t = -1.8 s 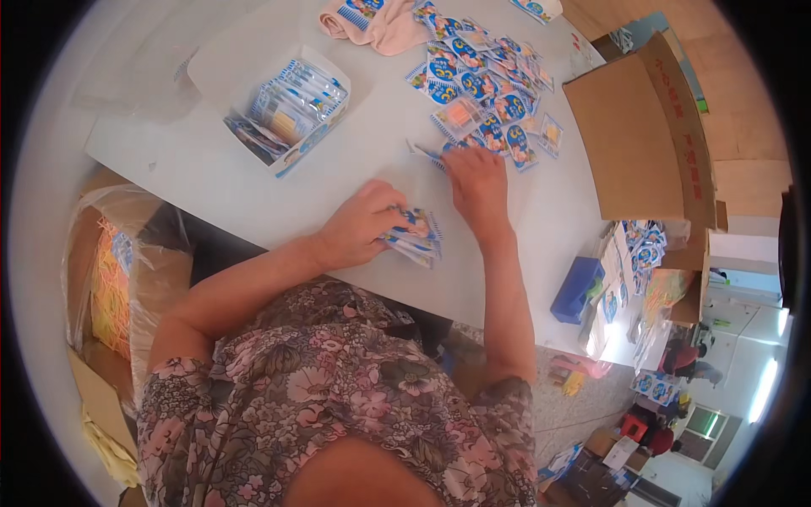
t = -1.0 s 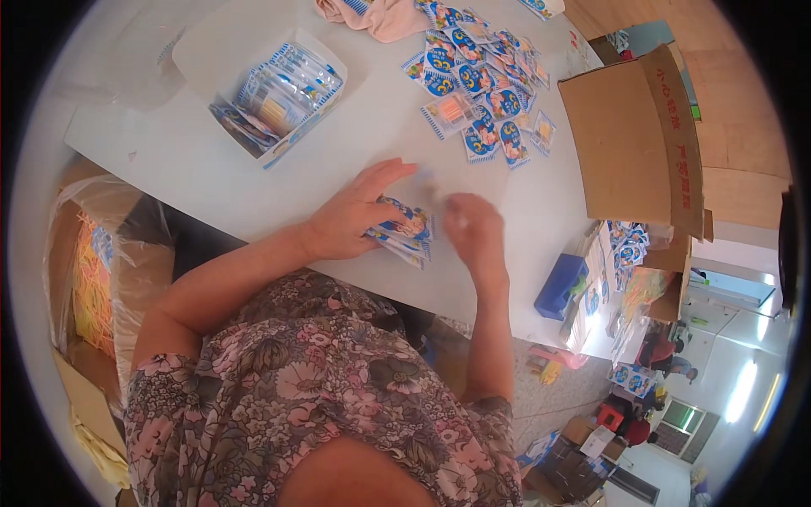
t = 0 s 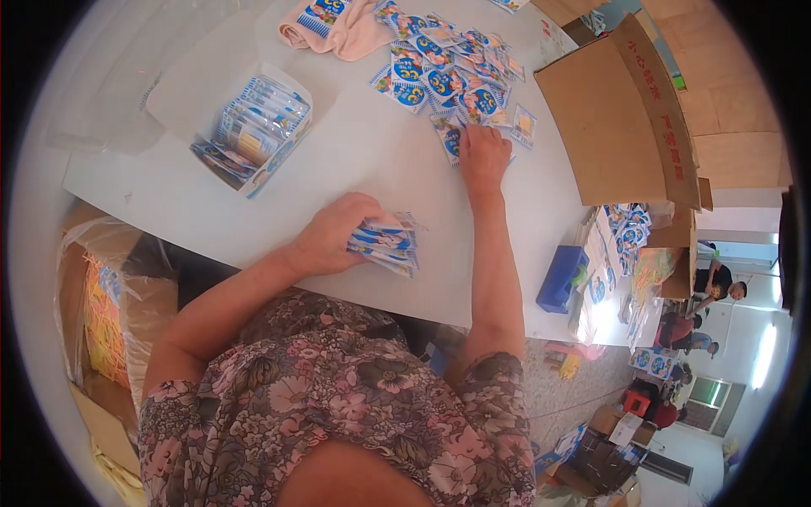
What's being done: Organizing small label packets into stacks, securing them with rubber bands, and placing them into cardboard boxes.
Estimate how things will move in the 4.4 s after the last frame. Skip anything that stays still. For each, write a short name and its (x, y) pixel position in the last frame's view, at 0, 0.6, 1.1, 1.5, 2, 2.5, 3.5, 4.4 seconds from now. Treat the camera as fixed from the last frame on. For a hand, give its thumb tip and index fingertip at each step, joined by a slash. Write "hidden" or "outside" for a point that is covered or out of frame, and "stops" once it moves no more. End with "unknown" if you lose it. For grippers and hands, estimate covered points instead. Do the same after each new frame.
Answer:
stack of blue and white packets: (385, 243) (380, 244) (382, 248) (387, 243) (385, 249) (383, 252) (396, 245) (362, 218)
small blue and white packet: (452, 137) (380, 212) hidden hidden hidden hidden hidden hidden
small blue and white packet: (486, 140) (486, 140) (391, 217) hidden hidden hidden hidden hidden
small blue and white packet: (522, 125) (522, 125) (522, 125) (522, 125) (527, 126) (400, 218) hidden hidden
left hand: (369, 257)/(383, 213) (370, 252)/(379, 216) (366, 259)/(379, 219) (373, 266)/(384, 221) (368, 269)/(378, 218) (367, 264)/(381, 218) (376, 269)/(389, 211) (367, 259)/(375, 164)
right hand: (463, 136)/(468, 130) (425, 184)/(425, 175) (423, 179)/(417, 173) (472, 127)/(467, 118) (519, 128)/(531, 120) (428, 186)/(420, 176) (454, 105)/(449, 98) (370, 253)/(380, 208)

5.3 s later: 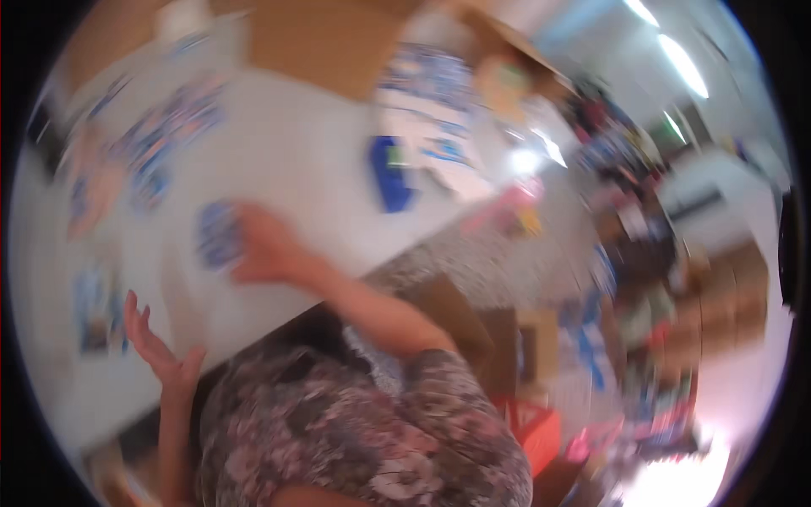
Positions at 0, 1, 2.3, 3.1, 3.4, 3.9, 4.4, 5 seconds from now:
stack of blue and white packets: (219, 234) (104, 316) (94, 320) (88, 322) (88, 317) hidden hidden hidden
white and blue display box: (96, 311) (99, 321) (96, 306) (97, 312) (101, 311) (109, 322) (114, 327) (113, 318)
left hand: (195, 343)/(134, 303) (141, 334)/(84, 344) (128, 333)/(100, 304) (132, 327)/(106, 287) (136, 316)/(106, 269) (161, 358)/(140, 300) (129, 347)/(98, 310) (129, 350)/(116, 333)
right hand: (230, 268)/(226, 233) (108, 330)/(101, 284) (104, 262)/(106, 252) (111, 294)/(99, 267) (120, 278)/(117, 261) (82, 307)/(93, 312) (135, 336)/(104, 311) (154, 322)/(126, 319)

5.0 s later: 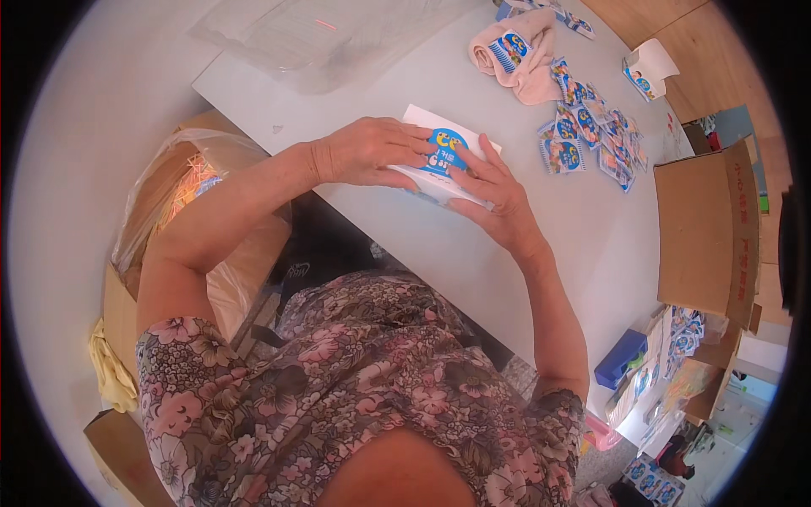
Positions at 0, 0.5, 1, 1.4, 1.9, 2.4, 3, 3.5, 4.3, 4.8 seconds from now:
white and blue display box: (442, 158) (443, 159) (446, 153) (444, 154) (448, 152) (516, 219) (548, 247) (547, 248) (553, 245) (554, 247)
left hand: (407, 182)/(421, 161) (402, 184)/(418, 167) (403, 191)/(428, 167) (404, 189)/(419, 166) (413, 187)/(432, 160) (482, 237)/(500, 207) (514, 259)/(538, 234) (512, 258)/(536, 233) (518, 263)/(547, 233) (510, 259)/(544, 228)
right hand: (456, 209)/(447, 174) (456, 211)/(450, 177) (461, 205)/(456, 178) (459, 208)/(456, 178) (459, 202)/(460, 181) (626, 342)/(630, 345) (616, 380)/(614, 378) (602, 392)/(602, 390) (544, 286)/(535, 291) (547, 265)/(588, 253)

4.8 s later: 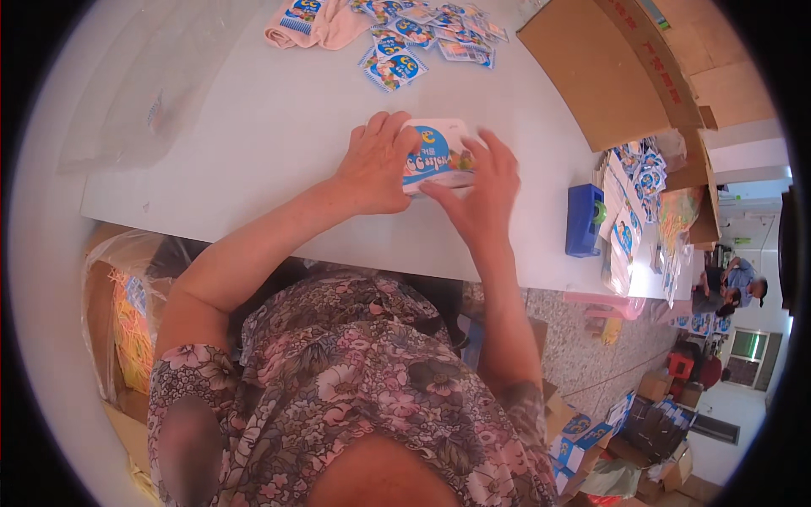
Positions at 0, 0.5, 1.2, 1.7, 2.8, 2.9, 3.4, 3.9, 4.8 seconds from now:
white and blue display box: (432, 156) (455, 216) (484, 351) (466, 336) (455, 337) (454, 336) (443, 322) (454, 330) (453, 329)
left hand: (400, 193)/(412, 144) (443, 241)/(480, 188) (508, 298)/(544, 293) (495, 298)/(519, 287) (491, 294)/(526, 284) (490, 293)/(526, 283) (497, 289)/(529, 281) (496, 286)/(530, 280) (467, 267)/(515, 263)
right hand: (435, 177)/(470, 141) (459, 246)/(475, 176) (470, 358)/(500, 355) (455, 329)/(478, 331) (454, 328)/(467, 326) (452, 328)/(464, 326) (451, 308)/(456, 299) (456, 321)/(470, 312) (448, 311)/(462, 308)

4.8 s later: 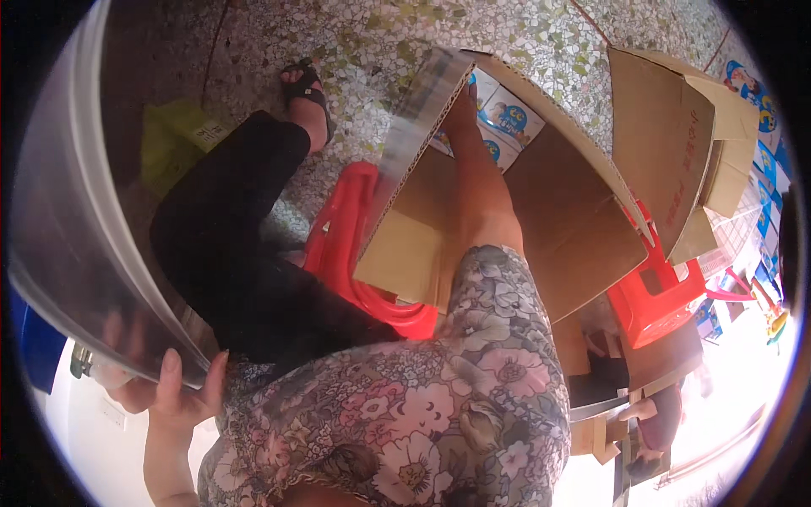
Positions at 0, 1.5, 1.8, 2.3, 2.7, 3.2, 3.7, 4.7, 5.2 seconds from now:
white and blue display box: hidden hidden hidden (140, 473) (160, 412) (162, 423) (156, 415) (161, 434) (159, 397)
left hand: (199, 357)/(160, 347) (265, 351)/(213, 348) (120, 437)/(91, 457) (157, 431)/(133, 442) (196, 376)/(160, 378) (188, 392)/(159, 400) (158, 394)/(145, 399) (176, 413)/(156, 415) (196, 375)/(184, 381)

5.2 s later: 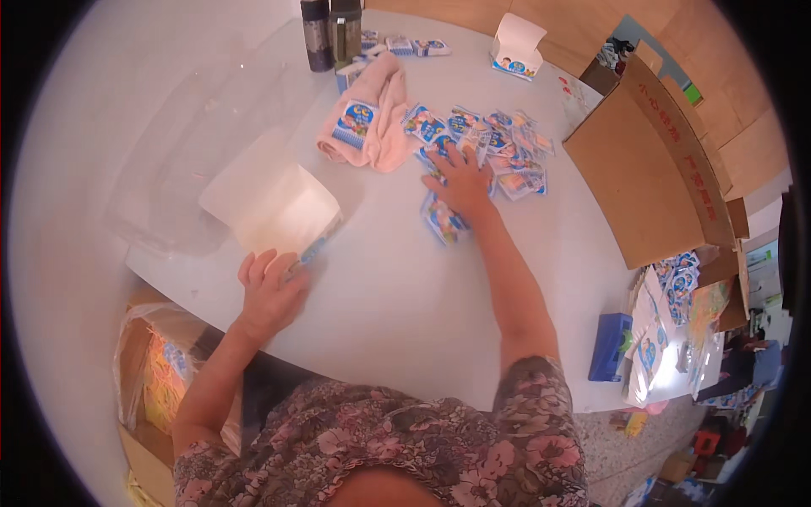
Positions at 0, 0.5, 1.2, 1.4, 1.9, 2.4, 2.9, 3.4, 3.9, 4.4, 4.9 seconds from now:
stack of blue and white packets: hidden (478, 326) (443, 328) (444, 341) (433, 340) (430, 334) (431, 338) (430, 324) (430, 320) (434, 320) (441, 320)
small blue and white packet: hidden hidden hidden hidden hidden hidden hidden hidden (469, 244) (469, 244) (489, 294)
left hand: (297, 290)/(302, 274) (385, 339)/(389, 323) (417, 338)/(420, 333) (430, 343)/(434, 337) (420, 343)/(421, 338) (413, 338)/(417, 328) (409, 347)/(419, 332) (406, 333)/(413, 319) (402, 333)/(410, 321) (410, 330)/(412, 319) (417, 334)/(426, 320)
right hand: (424, 185)/(433, 153) (481, 301)/(511, 280) (510, 265)/(504, 256) (471, 308)/(465, 299) (455, 333)/(450, 318) (448, 299)/(449, 297) (468, 230)/(485, 227) (462, 218)/(486, 224) (443, 313)/(429, 286) (440, 317)/(436, 298) (501, 312)/(497, 304)

